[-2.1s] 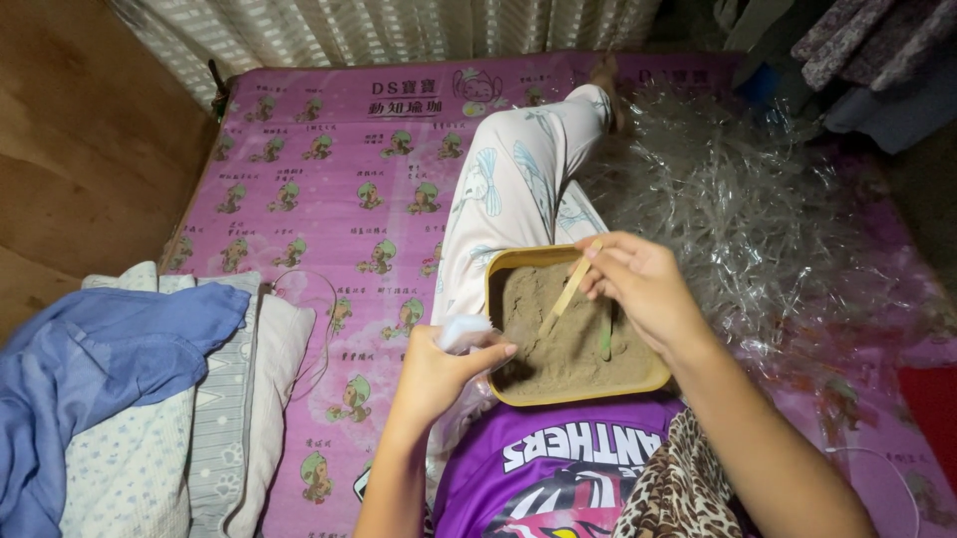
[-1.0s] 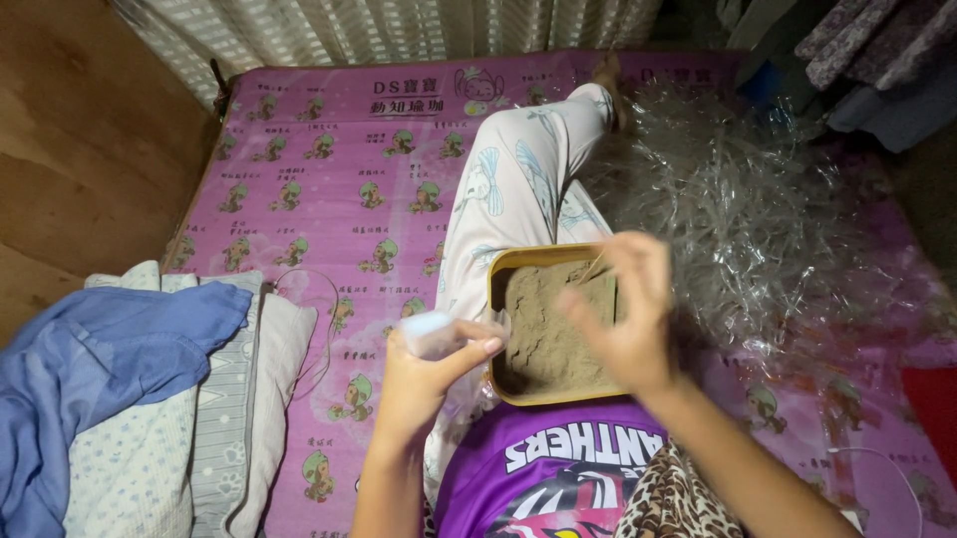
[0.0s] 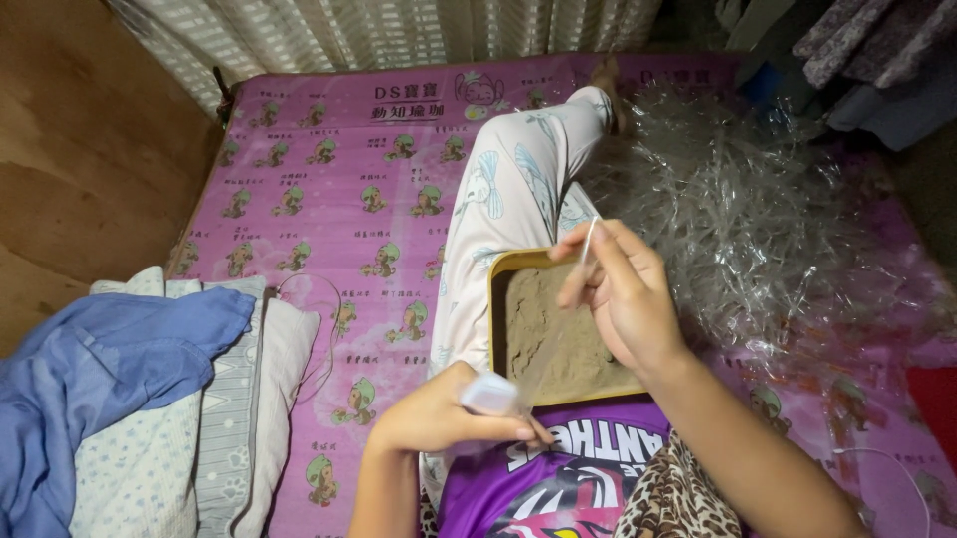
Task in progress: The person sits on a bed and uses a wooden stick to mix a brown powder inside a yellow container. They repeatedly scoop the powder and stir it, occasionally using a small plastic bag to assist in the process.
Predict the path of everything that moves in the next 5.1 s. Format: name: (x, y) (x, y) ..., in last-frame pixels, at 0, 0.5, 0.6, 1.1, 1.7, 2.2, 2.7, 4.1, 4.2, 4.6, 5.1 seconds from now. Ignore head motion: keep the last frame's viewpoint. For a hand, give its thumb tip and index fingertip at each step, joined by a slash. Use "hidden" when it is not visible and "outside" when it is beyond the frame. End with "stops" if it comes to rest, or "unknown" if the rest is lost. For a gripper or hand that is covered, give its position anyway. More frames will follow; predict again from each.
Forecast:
flat wooden stick: (602, 257) (602, 257) (602, 257) (602, 257) (602, 257) (602, 257) (602, 257) (601, 257) (584, 276) (540, 329) (572, 302)
bundle of small clear plastic bags: (489, 398) (468, 370) (458, 357) (464, 358) (466, 393) (456, 355) (427, 328) (441, 349) (431, 352) (390, 358) (466, 348)
small clear plastic bag: (555, 329) (518, 339) (506, 302) (499, 354) (542, 330) (730, 116) hidden hidden hidden hidden hidden
small clear plastic bag: hidden hidden hidden hidden hidden hidden (506, 371) (484, 356) (480, 368) (458, 362) (505, 361)
left hand: (533, 441)/(549, 435) (519, 410)/(507, 397) (498, 365)/(506, 367) (500, 379)/(491, 389) (501, 425)/(511, 403) (492, 360)/(511, 372) (471, 320)/(488, 325) (490, 358)/(485, 371) (488, 359)/(494, 363) (445, 353)/(458, 353) (515, 363)/(511, 351)
right hand: (595, 235)/(567, 244) (530, 292)/(503, 298) (523, 306)/(497, 315) (484, 368)/(511, 359) (562, 272)/(559, 284) (621, 254)/(654, 226) (519, 347)/(521, 346) (609, 248)/(610, 234) (594, 266)/(588, 246) (543, 311)/(533, 309) (589, 270)/(575, 249)

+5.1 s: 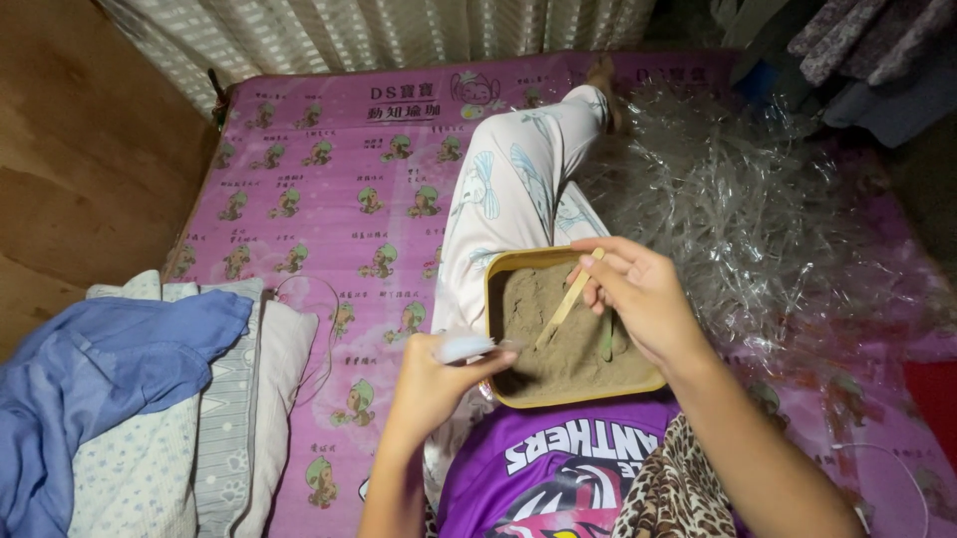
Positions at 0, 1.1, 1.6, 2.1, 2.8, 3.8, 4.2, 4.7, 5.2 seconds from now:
flat wooden stick: (568, 300) (594, 259) (596, 256) stops
bundle of small clear plastic bags: (464, 348) (441, 329) (454, 348) (496, 389) (444, 362) (462, 330) (470, 326) (478, 348) (465, 340)
small clear plastic bag: (502, 360) (487, 337) (512, 331) (535, 339) (481, 369) (502, 275) (507, 324) (537, 310) (767, 105)
left hand: (512, 362)/(508, 351) (496, 329)/(498, 323) (511, 368)/(490, 370) (545, 425)/(558, 415) (491, 419)/(504, 372) (501, 325)/(515, 337) (502, 331)/(500, 359) (529, 364)/(526, 318) (477, 336)/(517, 362)
right hand: (585, 268)/(571, 248) (610, 247)/(601, 219) (523, 305)/(515, 297) (555, 278)/(529, 296) (488, 342)/(457, 334) (545, 283)/(514, 261) (517, 327)/(525, 324) (550, 283)/(548, 291) (760, 193)/(848, 175)

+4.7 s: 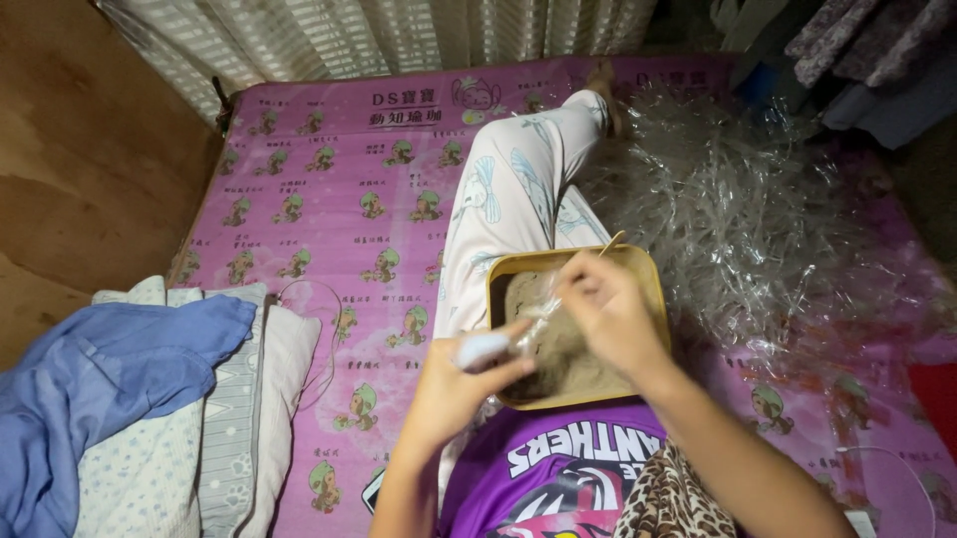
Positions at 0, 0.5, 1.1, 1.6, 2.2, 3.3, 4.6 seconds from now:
flat wooden stick: (607, 248) (607, 248) (607, 248) (607, 248) (597, 261) (568, 289) (614, 267)
bundle of small clear plastic bags: (481, 351) (468, 344) (474, 340) (430, 319) (458, 353) (463, 344) (431, 336)
small clear plastic bag: (540, 314) (769, 108) hidden hidden hidden hidden hidden
small clear plastic bag: hidden hidden hidden (502, 382) (501, 353) (501, 369) (496, 363)
left hand: (533, 368)/(529, 321) (480, 340)/(520, 365) (523, 353)/(524, 364) (475, 303)/(492, 323) (499, 353)/(478, 385) (519, 362)/(507, 351) (499, 357)/(489, 351)
right hand: (553, 286)/(551, 294) (763, 195)/(851, 177) (514, 338)/(517, 348) (528, 367)/(521, 360) (593, 266)/(588, 256) (585, 242)/(577, 235) (502, 367)/(493, 311)

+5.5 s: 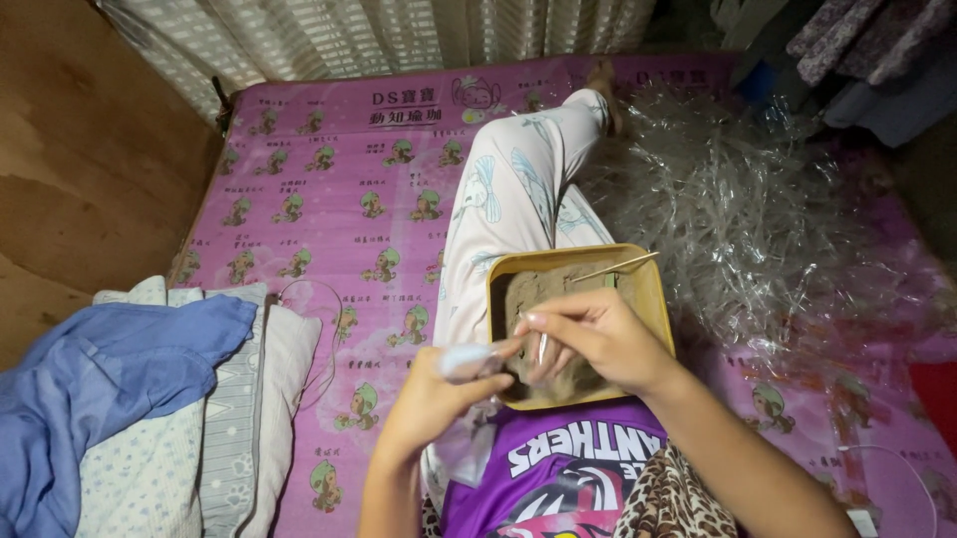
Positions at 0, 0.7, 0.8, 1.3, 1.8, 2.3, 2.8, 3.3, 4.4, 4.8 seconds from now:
flat wooden stick: (612, 269) (612, 269) (612, 269) (612, 269) (612, 269) (612, 269) (612, 269) (612, 269) (512, 317) (557, 306)
bundle of small clear plastic bags: (468, 363) (479, 337) (480, 349) (467, 348) (497, 361) (476, 346) (451, 331) (461, 344) (426, 340) (447, 330)
small clear plastic bag: (538, 348) (512, 310) (519, 342) (554, 284) (569, 314) (768, 92) hidden hidden hidden hidden
small clear plastic bag: hidden hidden hidden hidden hidden hidden hidden (503, 368) (483, 359) (489, 348)
left hand: (512, 385)/(517, 341) (510, 343)/(506, 379) (523, 369)/(516, 375) (523, 367)/(505, 314) (547, 383)/(535, 384) (492, 345)/(531, 373) (495, 326)/(493, 349) (525, 364)/(510, 353) (479, 344)/(483, 335) (498, 332)/(491, 327)
right hand: (530, 325)/(513, 334) (514, 340)/(541, 332) (507, 358)/(549, 356) (585, 277)/(579, 298) (594, 259)/(585, 273) (715, 187)/(844, 142) (520, 331)/(521, 330) (596, 279)/(614, 248) (513, 300)/(506, 306) (579, 262)/(562, 263)

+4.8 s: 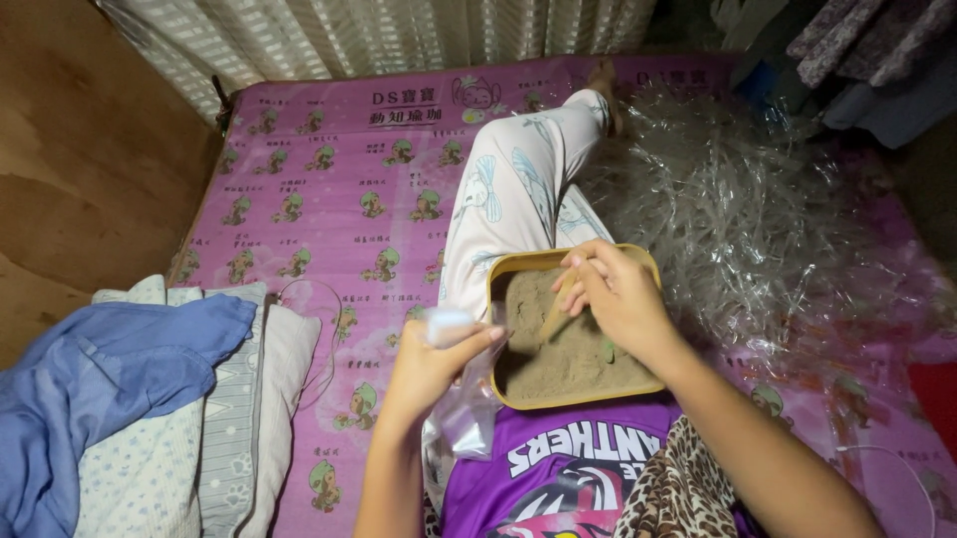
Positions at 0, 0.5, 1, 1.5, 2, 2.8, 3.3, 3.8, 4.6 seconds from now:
flat wooden stick: (559, 305) (570, 300) (546, 301) (571, 282) (570, 268) stops
bundle of small clear plastic bags: (449, 329) (468, 328) (477, 326) (443, 323) (464, 330) (460, 358) (461, 344) (477, 347) (472, 344)
small clear plastic bag: (490, 347) (498, 363) (506, 352) (497, 336) (500, 346) (536, 346) (482, 314) (512, 326) (724, 148)
left hand: (499, 331)/(492, 325) (513, 348)/(501, 341) (529, 347)/(510, 337) (493, 316)/(498, 326) (533, 364)/(515, 336) (506, 374)/(517, 333) (506, 357)/(510, 360) (523, 367)/(513, 364) (479, 343)/(519, 378)
right hand: (581, 260)/(564, 262) (594, 251)/(578, 262) (570, 255)/(552, 260) (577, 249)/(565, 251) (498, 332)/(478, 320) (535, 314)/(516, 327) (506, 357)/(520, 350) (511, 348)/(522, 346) (739, 200)/(778, 183)

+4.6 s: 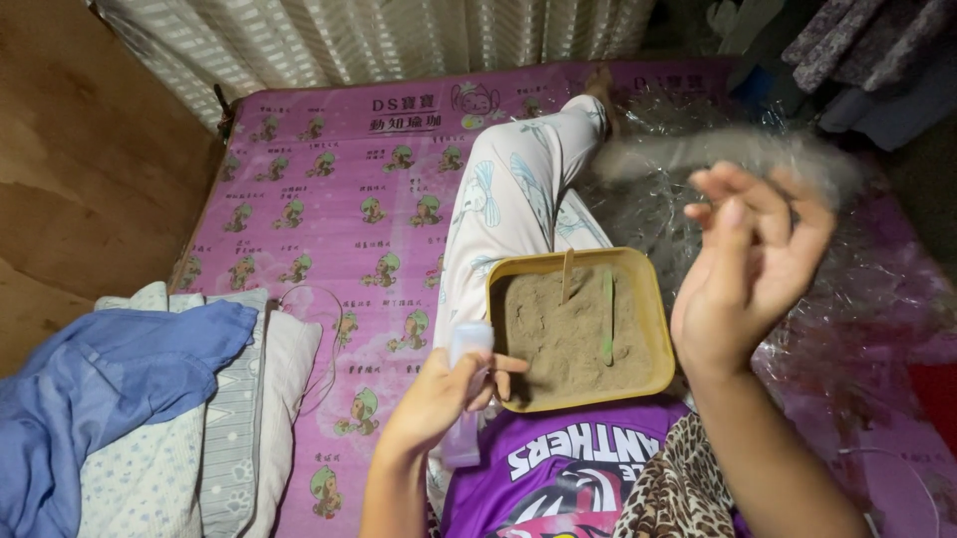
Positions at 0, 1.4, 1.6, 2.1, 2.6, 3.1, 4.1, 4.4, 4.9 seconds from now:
flat wooden stick: (567, 275) (568, 282) (568, 285) (556, 320) (558, 291) (579, 278) (583, 255) stops
bundle of small clear plastic bags: (471, 350) (456, 353) (450, 354) (463, 341) (469, 339) (469, 347) (495, 397) (473, 398) (459, 354)
small clear plastic bag: hidden (492, 374) (494, 359) (495, 375) (500, 366) (508, 361) (517, 352) (544, 358) (494, 350)
left hand: (479, 349)/(519, 383) (508, 360)/(470, 392) (495, 357)/(507, 352) (526, 361)/(512, 355) (526, 356)/(511, 344) (514, 355)/(505, 356) (539, 443)/(555, 427) (519, 450)/(536, 441) (498, 361)/(517, 357)
right hand: (734, 205)/(772, 188) (562, 272)/(552, 251) (572, 275)/(562, 270) (570, 294)/(557, 284) (584, 256)/(572, 242) (614, 240)/(595, 226) (516, 311)/(494, 318) (574, 258)/(550, 268) (516, 374)/(494, 330)

